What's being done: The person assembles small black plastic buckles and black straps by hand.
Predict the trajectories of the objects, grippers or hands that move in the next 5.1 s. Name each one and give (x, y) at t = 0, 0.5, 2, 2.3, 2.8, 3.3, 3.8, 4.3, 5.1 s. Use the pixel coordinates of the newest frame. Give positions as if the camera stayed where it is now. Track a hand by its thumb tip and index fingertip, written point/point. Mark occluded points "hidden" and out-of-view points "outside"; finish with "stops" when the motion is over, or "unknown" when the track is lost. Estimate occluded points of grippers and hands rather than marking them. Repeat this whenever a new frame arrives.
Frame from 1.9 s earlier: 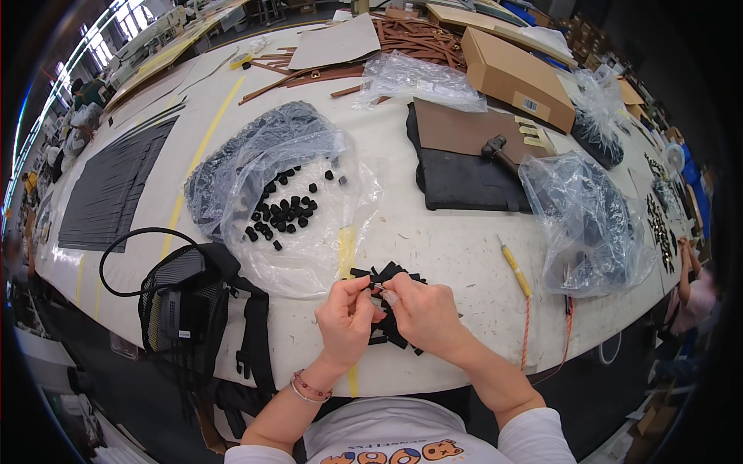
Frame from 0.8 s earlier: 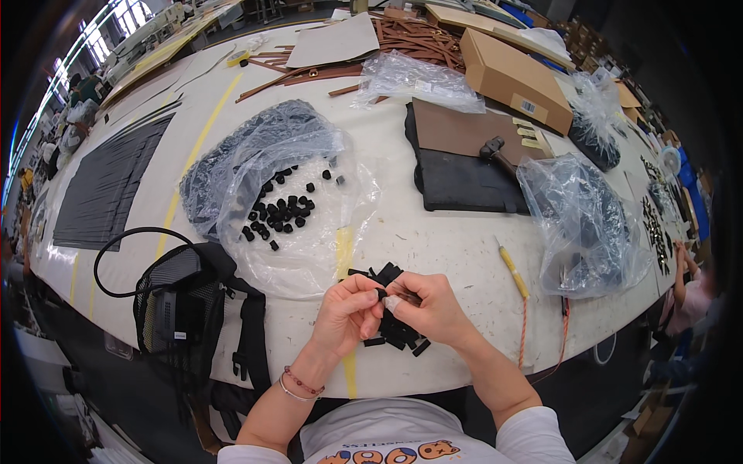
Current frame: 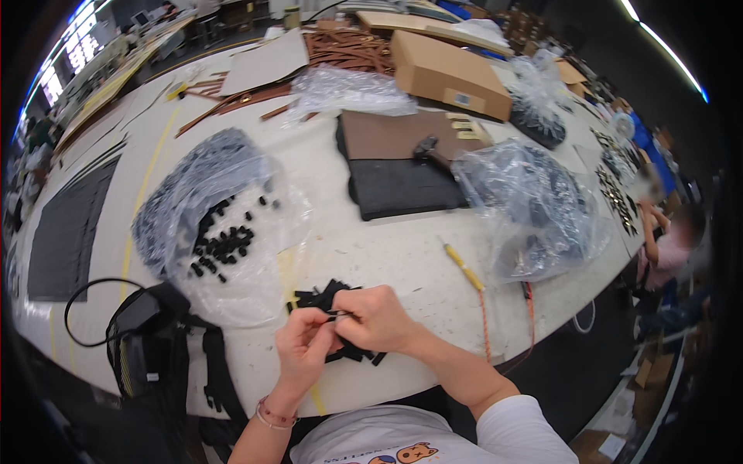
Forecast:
small metal snips: (341, 313) (322, 310) (382, 257) (378, 255) (371, 263) (376, 262) (357, 272) (350, 270) (336, 293)
pile of black strap loops: (340, 331) (340, 331) (364, 314) (364, 314) (368, 319) (363, 333) stops
small black strap loop: (332, 314) (308, 312) hidden hidden hidden hidden hidden hidden hidden
small black strap loop: hidden hidden hidden hidden hidden (343, 280) (334, 285) (329, 274) (319, 291)
left hand: (324, 323)/(321, 319) (299, 314)/(303, 310) (371, 343)/(334, 291) (364, 328)/(329, 281) (349, 291)/(337, 259) (342, 289)/(340, 264) (328, 282)/(332, 279) (320, 279)/(322, 275) (313, 294)/(313, 293)
right hand: (343, 318)/(343, 314) (322, 319)/(323, 313) (382, 266)/(376, 260) (383, 265)/(373, 256) (375, 269)/(365, 259) (377, 266)/(372, 261) (344, 284)/(342, 278) (341, 281)/(339, 274) (340, 297)/(336, 288)

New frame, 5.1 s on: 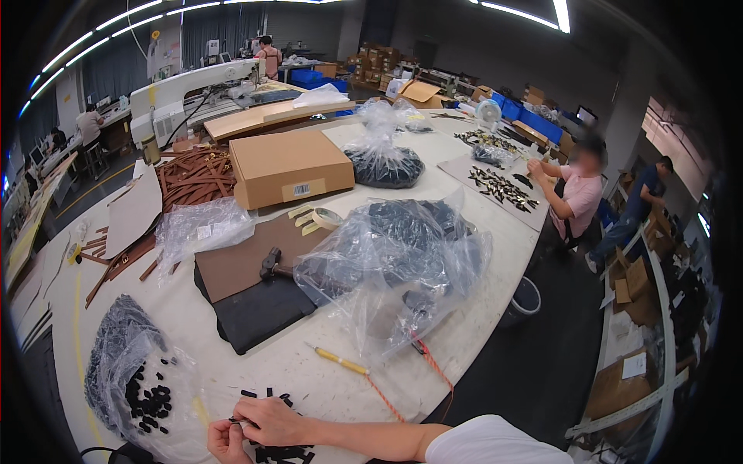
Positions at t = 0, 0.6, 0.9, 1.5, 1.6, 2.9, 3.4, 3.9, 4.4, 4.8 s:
small metal snips: (245, 420) (242, 411) (245, 409) (244, 419) (245, 420) (248, 425) (242, 418) (246, 426) (260, 424) (260, 427)
small black strap loop: (234, 421) (230, 411) (236, 413) (234, 420) (234, 423) (250, 435) (236, 420) (239, 425) (250, 423) (251, 426)
left hand: (233, 424)/(234, 422) (229, 414)/(228, 416) (234, 416)/(233, 418) (233, 421)/(238, 422) (232, 425)/(236, 426) (249, 435)/(252, 437) (245, 426)/(245, 429) (236, 427)/(235, 421) (243, 426)/(244, 419) (247, 429)/(249, 423)
right hand: (249, 422)/(244, 416) (241, 415)/(241, 410) (246, 418)/(246, 411) (246, 423)/(243, 417) (245, 423)/(243, 417) (259, 437)/(258, 433) (248, 426)/(251, 420) (244, 432)/(254, 424) (262, 425)/(263, 429) (263, 427)/(269, 433)

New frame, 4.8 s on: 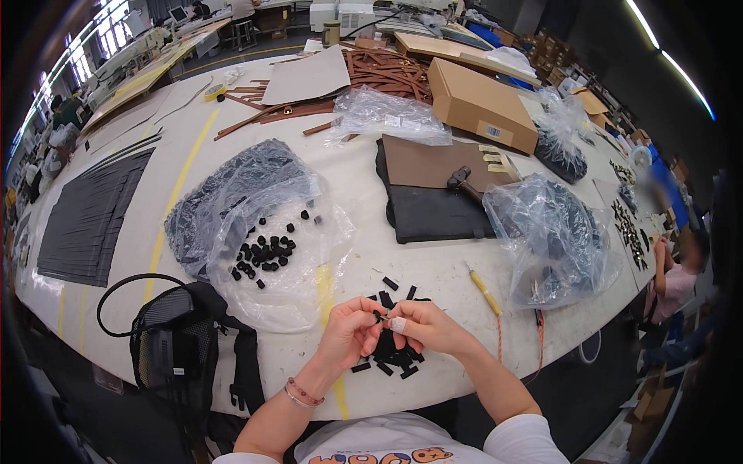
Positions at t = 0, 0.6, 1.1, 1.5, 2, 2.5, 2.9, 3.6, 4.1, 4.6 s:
small metal snips: (388, 320) (384, 322) (376, 299) (398, 302) (397, 275) (395, 291) (395, 296) (385, 291) (394, 290) (386, 303)
small black strap loop: (378, 316) (376, 320) (368, 296) (383, 305) hidden hidden hidden hidden hidden hidden
small black strap loop: (390, 283) (390, 283) (390, 283) (390, 283) (392, 279) (374, 304) (374, 306) (367, 297) (376, 300) (374, 302)
left hand: (371, 317)/(379, 311) (369, 318)/(378, 313) (363, 302)/(360, 295) (379, 312)/(377, 304) (326, 278)/(323, 268) (367, 302)/(369, 303) (366, 303)/(368, 305) (362, 301)/(361, 307) (371, 302)/(369, 305) (370, 310)/(370, 309)
right hand: (394, 321)/(390, 330) (389, 325)/(390, 334) (387, 304)/(386, 297) (393, 308)/(392, 306) (405, 283)/(404, 279) (387, 305)/(386, 306) (388, 314)/(381, 314) (377, 304)/(378, 300) (386, 304)/(387, 300) (385, 308)/(380, 293)

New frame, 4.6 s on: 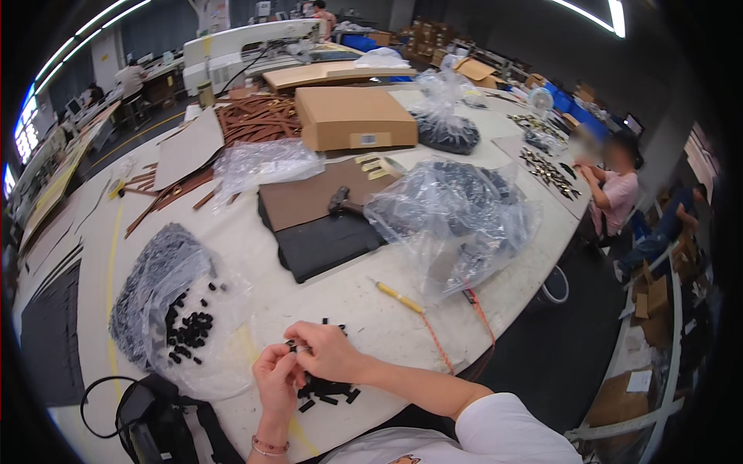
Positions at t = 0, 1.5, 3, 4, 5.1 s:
small metal snips: (301, 345) (305, 353) (305, 348) (306, 314) (300, 326)
left hand: (291, 354)/(291, 354) (289, 355)/(292, 347) (291, 353)/(293, 349) (231, 343)/(228, 339) (275, 341)/(276, 340)
right hand: (302, 349)/(291, 337) (310, 352)/(309, 353) (312, 353)/(311, 351) (308, 328)/(308, 321) (307, 341)/(308, 337)

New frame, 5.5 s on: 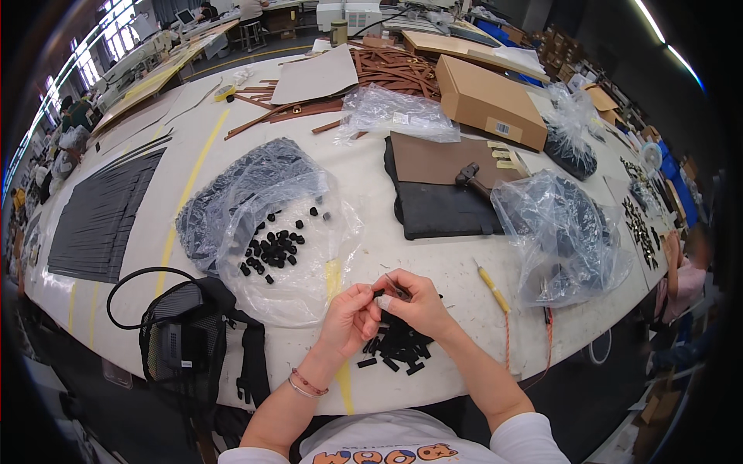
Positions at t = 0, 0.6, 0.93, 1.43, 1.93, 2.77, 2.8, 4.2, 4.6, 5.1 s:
small metal snips: (398, 289) (397, 286) (397, 292) (395, 306) (400, 299) (394, 305) (394, 307) (390, 293) (386, 301) (397, 288)
small black strap loop: (378, 293) (379, 287) (382, 292) (387, 305) (392, 311) (388, 308) (386, 309) (378, 291) (374, 297) hidden
left hand: (363, 289)/(369, 293) (375, 294)/(376, 296) (378, 302)/(375, 305) (379, 302)/(380, 304) (386, 315)/(383, 316) (383, 311)/(380, 311) (381, 312)/(379, 312) (376, 300)/(374, 292) (369, 299)/(362, 289) (346, 280)/(347, 272)
right hand: (385, 298)/(381, 290) (390, 294)/(386, 289) (392, 296)/(391, 290) (393, 306)/(394, 300) (394, 314)/(390, 307) (393, 308)/(393, 301) (393, 309)/(391, 301) (394, 296)/(396, 293) (390, 303)/(391, 299) (401, 294)/(403, 288)

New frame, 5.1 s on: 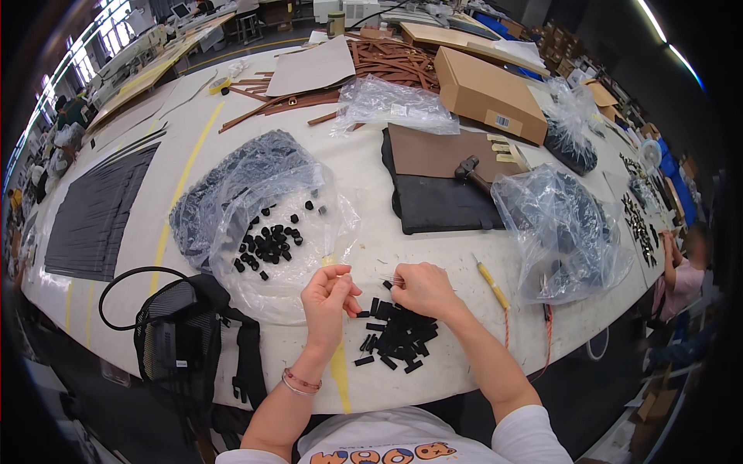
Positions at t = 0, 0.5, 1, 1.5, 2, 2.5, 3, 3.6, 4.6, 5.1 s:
small metal snips: (396, 283) (402, 269) (402, 275) (407, 282) (400, 302) (406, 291) (407, 286) (383, 296) (382, 313) (373, 286)
small black strap loop: (388, 285) (377, 284) (381, 282) (386, 285) (391, 303) (395, 296) (394, 308) (370, 292) (373, 308) (363, 281)
left hand: (344, 276)/(345, 268) (367, 287)/(370, 281) (373, 288)/(371, 283) (382, 292)/(378, 292) (383, 292)/(383, 299) (391, 304)/(392, 300) (391, 310)/(389, 310) (366, 293)/(372, 287) (367, 307)/(376, 302) (363, 288)/(362, 281)
right hand: (399, 290)/(401, 284) (387, 287)/(386, 287) (386, 285)/(383, 282) (391, 291)/(390, 290) (390, 300)/(392, 294) (399, 297)/(394, 289) (398, 308)/(400, 303) (389, 293)/(386, 298) (390, 312)/(392, 319) (381, 292)/(384, 290)

